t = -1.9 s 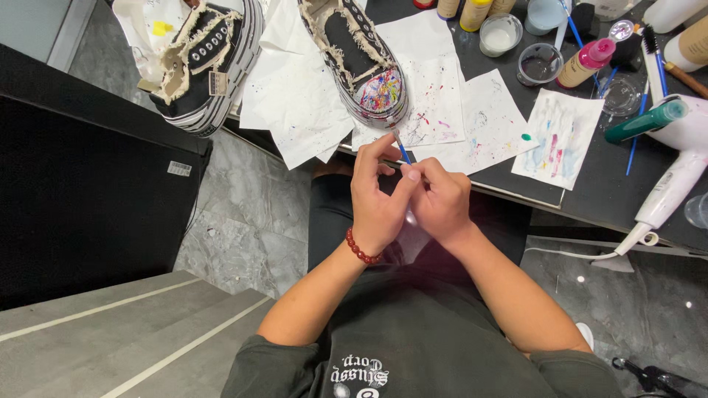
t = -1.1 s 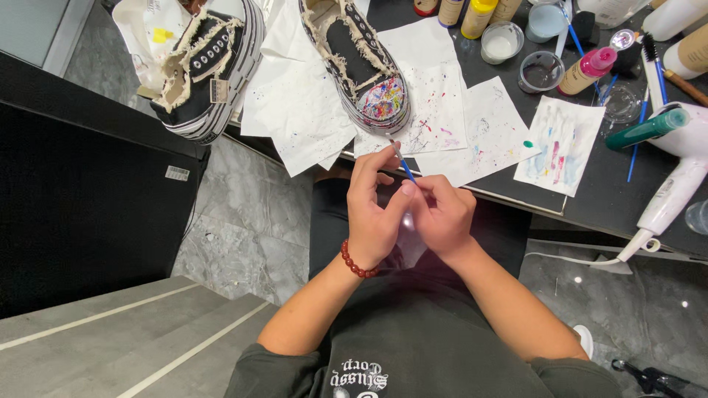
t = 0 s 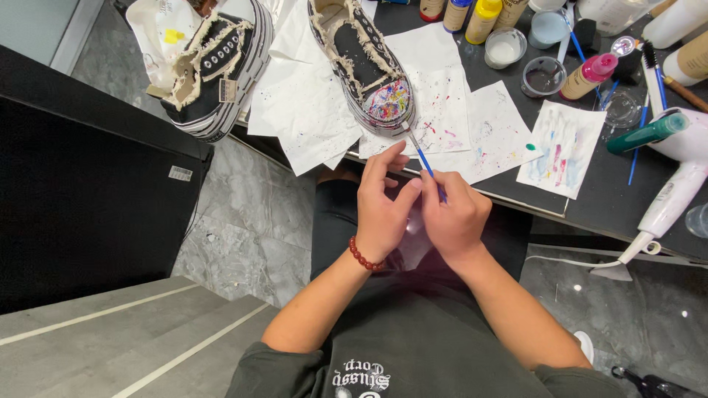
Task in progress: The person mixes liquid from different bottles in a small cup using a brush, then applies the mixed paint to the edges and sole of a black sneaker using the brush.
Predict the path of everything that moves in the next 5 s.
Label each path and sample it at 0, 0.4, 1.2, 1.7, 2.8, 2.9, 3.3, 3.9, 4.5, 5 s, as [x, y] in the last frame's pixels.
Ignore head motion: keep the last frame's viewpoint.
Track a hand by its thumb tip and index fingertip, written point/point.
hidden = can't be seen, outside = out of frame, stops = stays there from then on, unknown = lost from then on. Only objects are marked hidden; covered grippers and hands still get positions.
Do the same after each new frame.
blue-handled flat paintbrush: [427, 167] [424, 167] [419, 160] [424, 154] [518, 128] [519, 122] [514, 124] [542, 79] outside outside
left hand: [417, 184]/[403, 147] [431, 179]/[414, 139] [417, 177]/[405, 137] [426, 169]/[410, 123] [308, 132]/[300, 135] [299, 108]/[286, 110] [308, 79]/[302, 61] [317, 78]/[315, 53] [335, 86]/[335, 62] [337, 92]/[337, 69]
right hand: [426, 173]/[434, 177] [422, 175]/[429, 180] [422, 172]/[428, 175] [425, 163]/[429, 165] [516, 137]/[524, 137] [516, 126]/[522, 128] [515, 125]/[515, 125] [510, 131]/[534, 90] outside outside

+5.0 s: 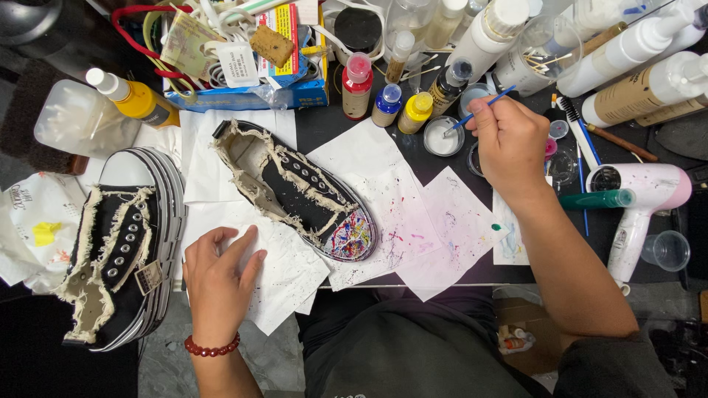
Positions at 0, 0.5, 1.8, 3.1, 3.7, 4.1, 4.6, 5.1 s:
blue-handled flat paintbrush: [479, 111] [505, 127] [386, 352] [356, 347] [344, 349] [339, 349] [347, 334] [365, 336]
left hand: [262, 257]/[253, 231] [260, 263]/[250, 238] [375, 352]/[374, 343] [355, 370]/[338, 341] [335, 364]/[320, 333] [335, 384]/[312, 349] [327, 356]/[313, 332] [367, 381]/[344, 341]
right hand: [476, 102]/[474, 109] [505, 117]/[498, 120] [392, 360]/[390, 350] [365, 350]/[364, 351] [355, 354]/[354, 352] [348, 350]/[347, 351] [357, 343]/[358, 341] [371, 340]/[373, 337]

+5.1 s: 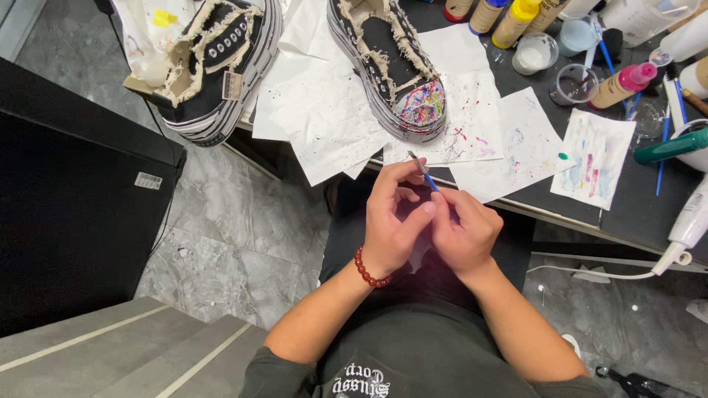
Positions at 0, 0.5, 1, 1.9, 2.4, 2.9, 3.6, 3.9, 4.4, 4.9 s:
blue-handled flat paintbrush: [431, 185] [447, 184] [467, 179] [482, 183] [476, 182] [482, 187] [492, 167] [587, 166] [616, 47] [576, 33]
left hand: [430, 207]/[420, 162] [443, 214]/[432, 176] [474, 200]/[461, 151] [490, 208]/[474, 152] [509, 259]/[516, 230] [481, 204]/[474, 159] [499, 220]/[496, 197] [411, 199]/[405, 204] [318, 114]/[313, 117] [322, 109]/[317, 105]
right hand: [436, 191]/[440, 188] [452, 195]/[455, 192] [467, 188]/[473, 183] [480, 192]/[489, 190] [476, 190]/[483, 183] [486, 194]/[494, 190] [496, 183]/[502, 178] [586, 173]/[594, 169] [638, 54]/[631, 55] [581, 40]/[588, 44]

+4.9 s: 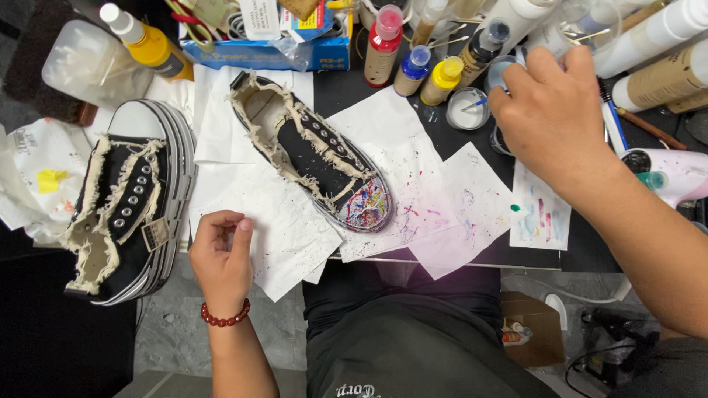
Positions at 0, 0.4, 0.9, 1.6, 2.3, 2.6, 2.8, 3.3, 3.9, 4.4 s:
blue-handled flat paintbrush: [498, 97] [503, 96] [447, 259] [414, 272] [406, 259] [416, 278] [424, 280] [411, 275] [411, 294] [401, 284]
left hand: [247, 223]/[239, 218] [230, 226]/[226, 225] [428, 312]/[411, 263] [427, 307]/[399, 259] [424, 326]/[409, 297] [426, 316]/[402, 273] [441, 330]/[412, 275] [430, 313]/[398, 267] [420, 341]/[389, 287] [414, 357]/[404, 335]
right hand: [504, 105]/[512, 109] [535, 108]/[538, 110] [446, 264]/[443, 256] [416, 285]/[421, 280] [412, 274]/[415, 270] [421, 292]/[424, 287] [426, 296]/[431, 289] [413, 283]/[417, 279] [415, 303]/[420, 301] [407, 293]/[412, 289]

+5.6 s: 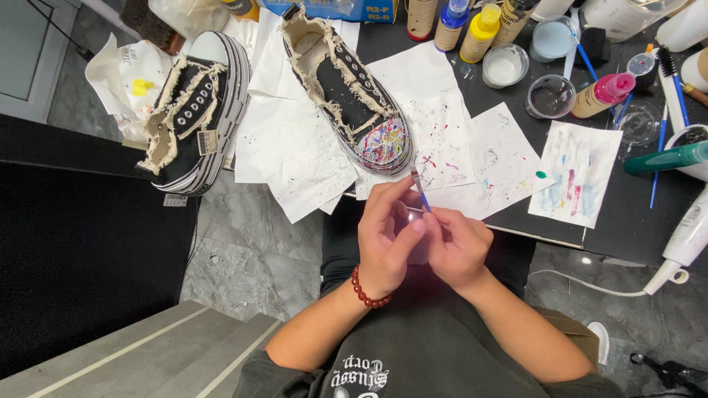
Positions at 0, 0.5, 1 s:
blue-handled flat paintbrush: [426, 203] [434, 201] [458, 216]
left hand: [421, 223]/[409, 175] [435, 243]/[421, 205] [477, 241]/[457, 186]
right hand: [427, 213]/[430, 210] [439, 216]/[443, 211] [457, 224]/[461, 221]

